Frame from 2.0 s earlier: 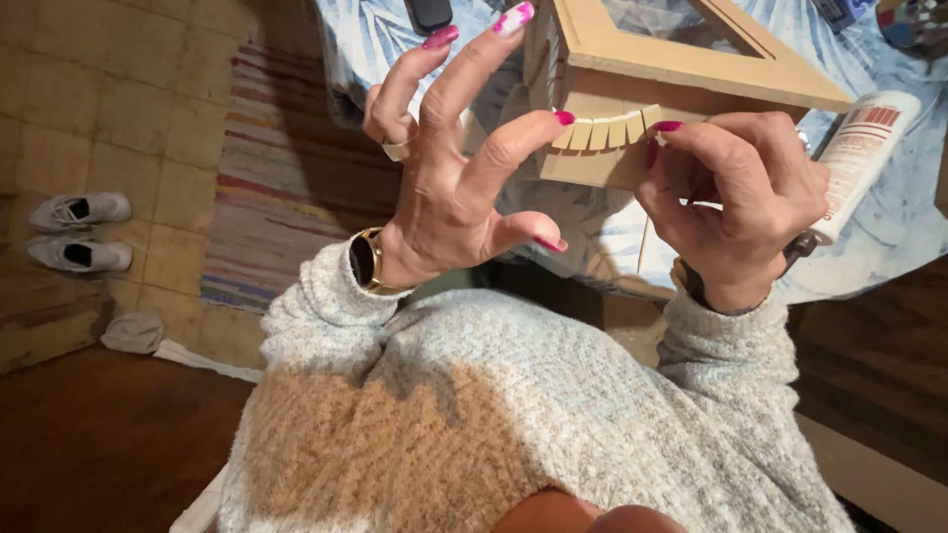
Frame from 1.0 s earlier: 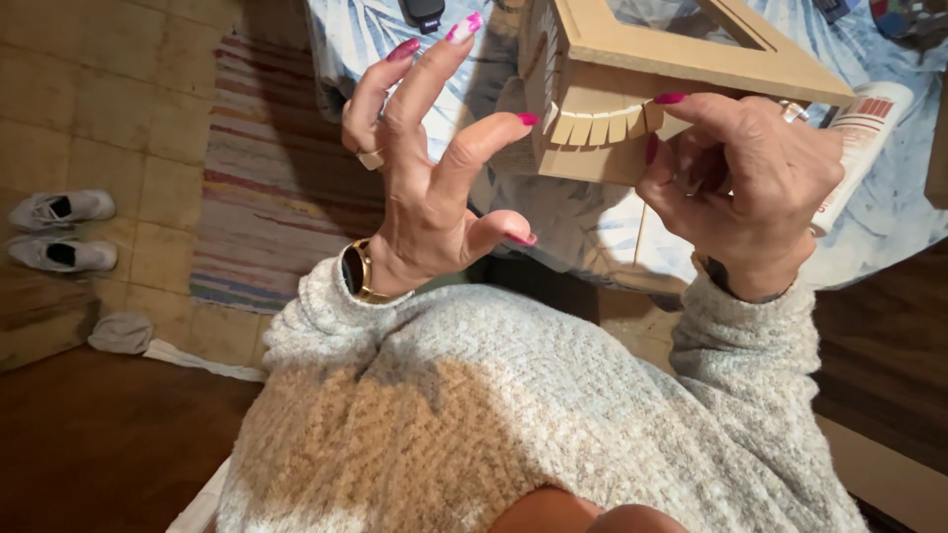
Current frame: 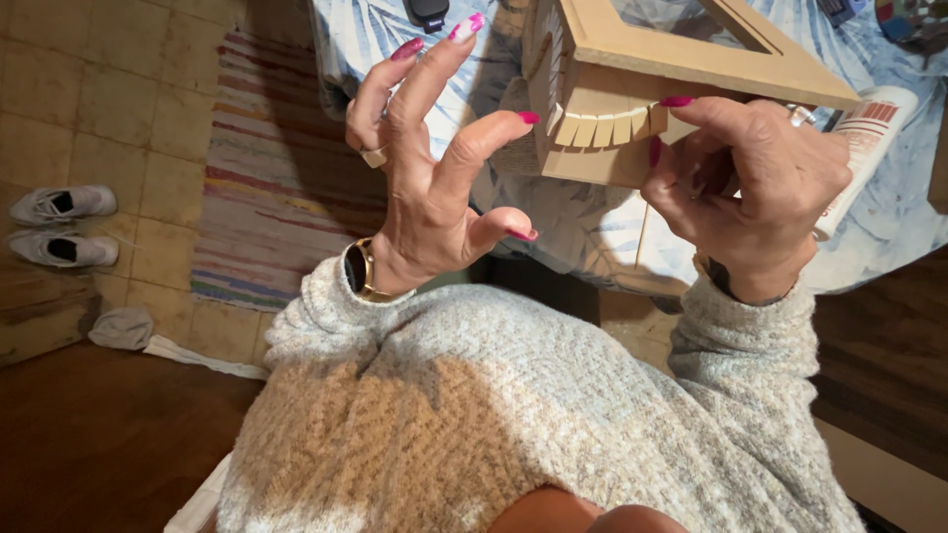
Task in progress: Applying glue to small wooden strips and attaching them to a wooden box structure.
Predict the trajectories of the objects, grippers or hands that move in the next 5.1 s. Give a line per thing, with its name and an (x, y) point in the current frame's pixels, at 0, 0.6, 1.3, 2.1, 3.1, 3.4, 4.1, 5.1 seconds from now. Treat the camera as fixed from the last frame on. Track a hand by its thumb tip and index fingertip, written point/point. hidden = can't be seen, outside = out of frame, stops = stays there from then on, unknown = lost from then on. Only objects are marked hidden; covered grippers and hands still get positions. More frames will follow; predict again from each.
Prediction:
white glue bottle with brown nozzle: (867, 151) (867, 151) (867, 151) (867, 151) (867, 151) (867, 151) (867, 151) (858, 172)
small wooden strip: (659, 118) (661, 120) (624, 61) stops
left hand: (530, 232)/(519, 115) (527, 231)/(519, 115) (526, 231)/(514, 116) (521, 233)/(513, 120) (582, 275)/(605, 249) (587, 274)/(610, 242) (615, 238)/(612, 231) (613, 245)/(617, 224)
right hand: (654, 135)/(681, 102) (656, 135)/(684, 102) (702, 154)/(681, 133) (695, 150)/(678, 127) (744, 183)/(755, 162) (735, 161)/(741, 154) (631, 244)/(642, 212) unknown

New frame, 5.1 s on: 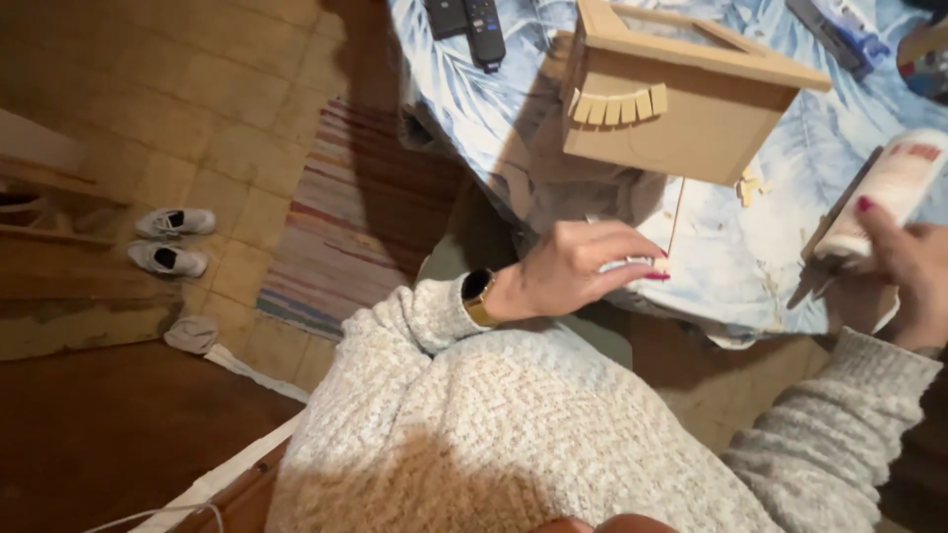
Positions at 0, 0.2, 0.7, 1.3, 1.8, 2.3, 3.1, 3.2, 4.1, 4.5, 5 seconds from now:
white glue bottle with brown nozzle: (913, 225) (915, 227) (858, 290) (846, 303) (850, 304) (857, 310) (893, 334) (885, 330) (885, 329) (873, 310) (848, 176)
small wooden strip: (661, 266) (656, 251) (662, 247) (666, 247) (672, 246) (670, 249) (670, 250) (670, 250) (668, 248) (672, 245) (654, 263)
left hand: (650, 272)/(655, 252) (645, 260)/(647, 239) (657, 263)/(651, 234) (657, 260)/(656, 234) (657, 258)/(661, 232) (654, 258)/(660, 237) (656, 260)/(661, 237) (657, 261)/(660, 238) (653, 256)/(658, 236) (657, 258)/(660, 237) (638, 262)/(652, 259)

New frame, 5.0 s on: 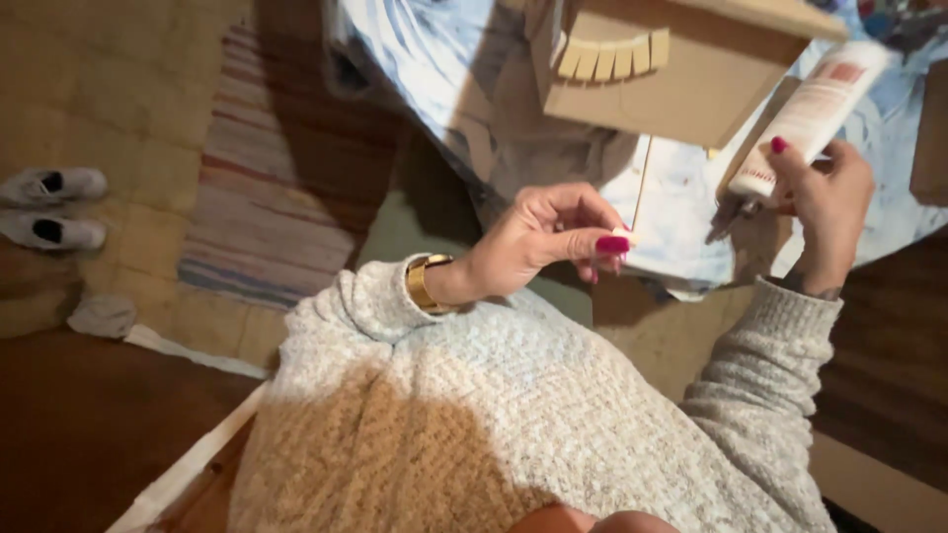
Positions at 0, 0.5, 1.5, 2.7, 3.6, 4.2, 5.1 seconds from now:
white glue bottle with brown nozzle: (807, 124) (736, 194) stops
small wooden strip: (659, 47) (659, 47) (682, 88) (682, 90) (599, 76) stops
small wooden strip: (624, 238) (639, 263) (635, 261) (636, 263) (653, 159) (658, 179) (639, 62)
left hand: (606, 239)/(621, 234) (621, 262)/(630, 259) (618, 264)/(629, 261) (617, 265)/(629, 261) (608, 175)/(648, 179) (616, 194)/(645, 183) (622, 228)/(613, 141)
right hand: (781, 144)/(792, 144) (773, 147)/(811, 107) (703, 114)/(716, 77) (699, 115)/(716, 80) (677, 230)/(695, 195) (660, 200)/(672, 169) (659, 88)/(649, 52)

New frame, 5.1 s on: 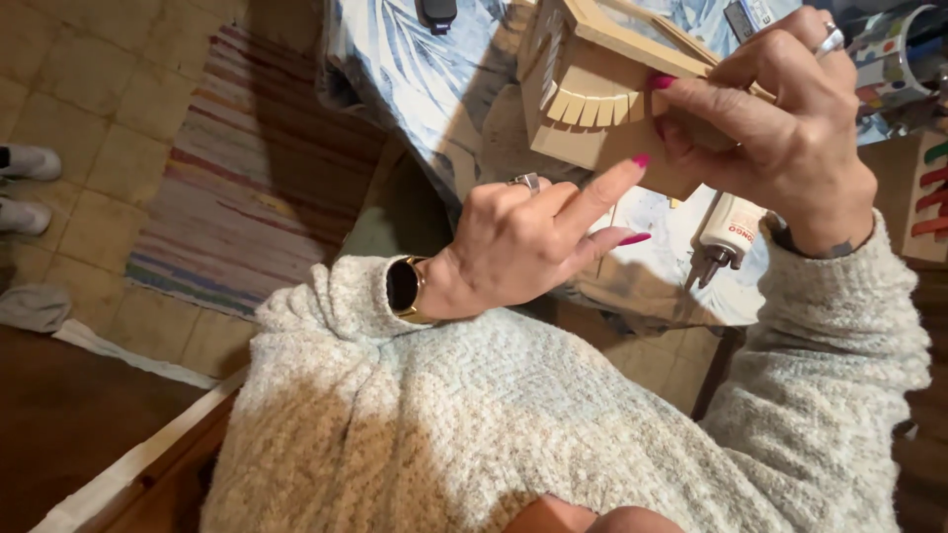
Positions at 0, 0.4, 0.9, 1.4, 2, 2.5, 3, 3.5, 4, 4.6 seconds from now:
left hand: (633, 245)/(638, 164) (669, 249)/(653, 135) (682, 252)/(651, 129) (681, 252)/(656, 129) (678, 246)/(654, 129) (676, 245)/(652, 126) (675, 241)/(653, 125) (676, 245)/(651, 125) (662, 295)/(640, 216) (654, 312)/(618, 260)
right hand: (669, 127)/(670, 94) (658, 144)/(663, 92) (662, 141)/(665, 92) (661, 141)/(677, 91) (670, 133)/(683, 86) (675, 122)/(684, 85) (673, 125)/(685, 87) (674, 122)/(685, 85) (686, 110)/(689, 79) (689, 110)/(690, 83)

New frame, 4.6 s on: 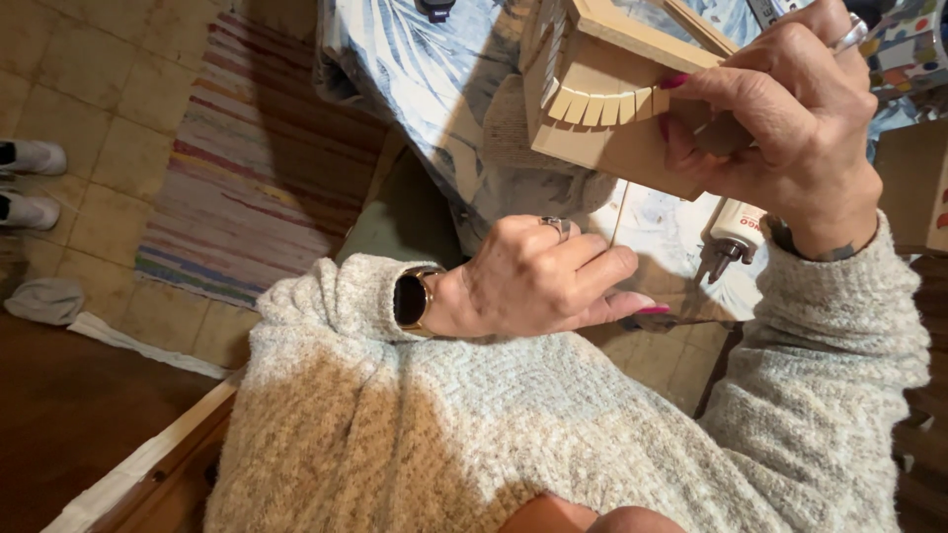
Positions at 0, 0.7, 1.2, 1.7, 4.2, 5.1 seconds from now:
small wooden strip: (661, 99) (660, 102) (663, 102) (661, 103) hidden (705, 73)
left hand: (651, 315)/(616, 262) (645, 303)/(605, 263) (642, 298)/(610, 256) (639, 297)/(609, 256) (598, 292)/(608, 278) (594, 259)/(597, 250)

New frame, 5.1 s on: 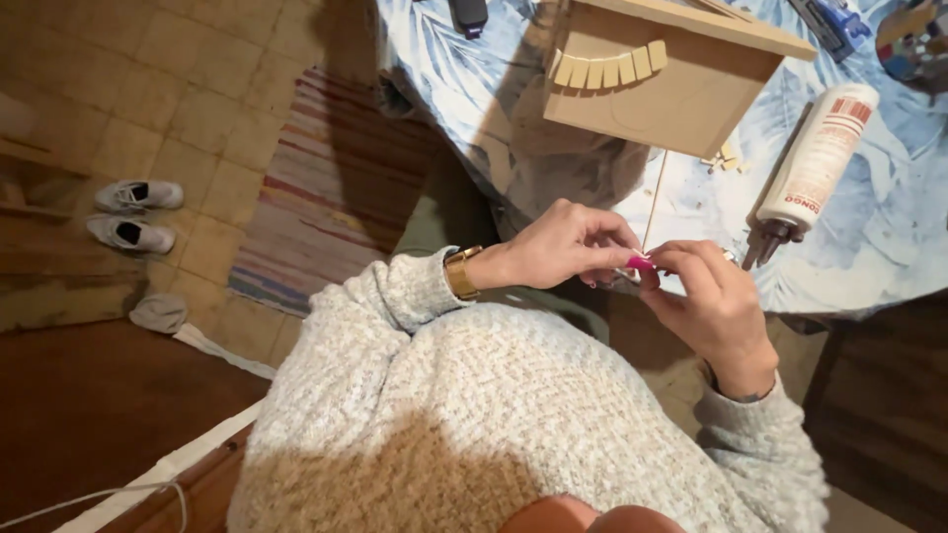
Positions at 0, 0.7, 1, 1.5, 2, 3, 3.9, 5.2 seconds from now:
white glue bottle with brown nozzle: (818, 160) (818, 160) (826, 169) (888, 224) (822, 227) (783, 224) (780, 231) (789, 242)
small wooden strip: (646, 259) (626, 254) (626, 254) (632, 229) (627, 190) (630, 195) (633, 203) (635, 207)
left hand: (631, 256)/(636, 249) (618, 257)/(629, 249) (616, 259)/(633, 245) (620, 235)/(637, 216) (616, 200)/(616, 179) (621, 203)/(619, 183) (624, 210)/(622, 192) (627, 218)/(623, 200)
right hand: (653, 268)/(664, 254) (813, 179)/(867, 183) (804, 168)/(829, 185) outside/(917, 178) (855, 279)/(899, 191) (821, 277)/(904, 220) (824, 276)/(896, 233) (859, 295)/(896, 239)

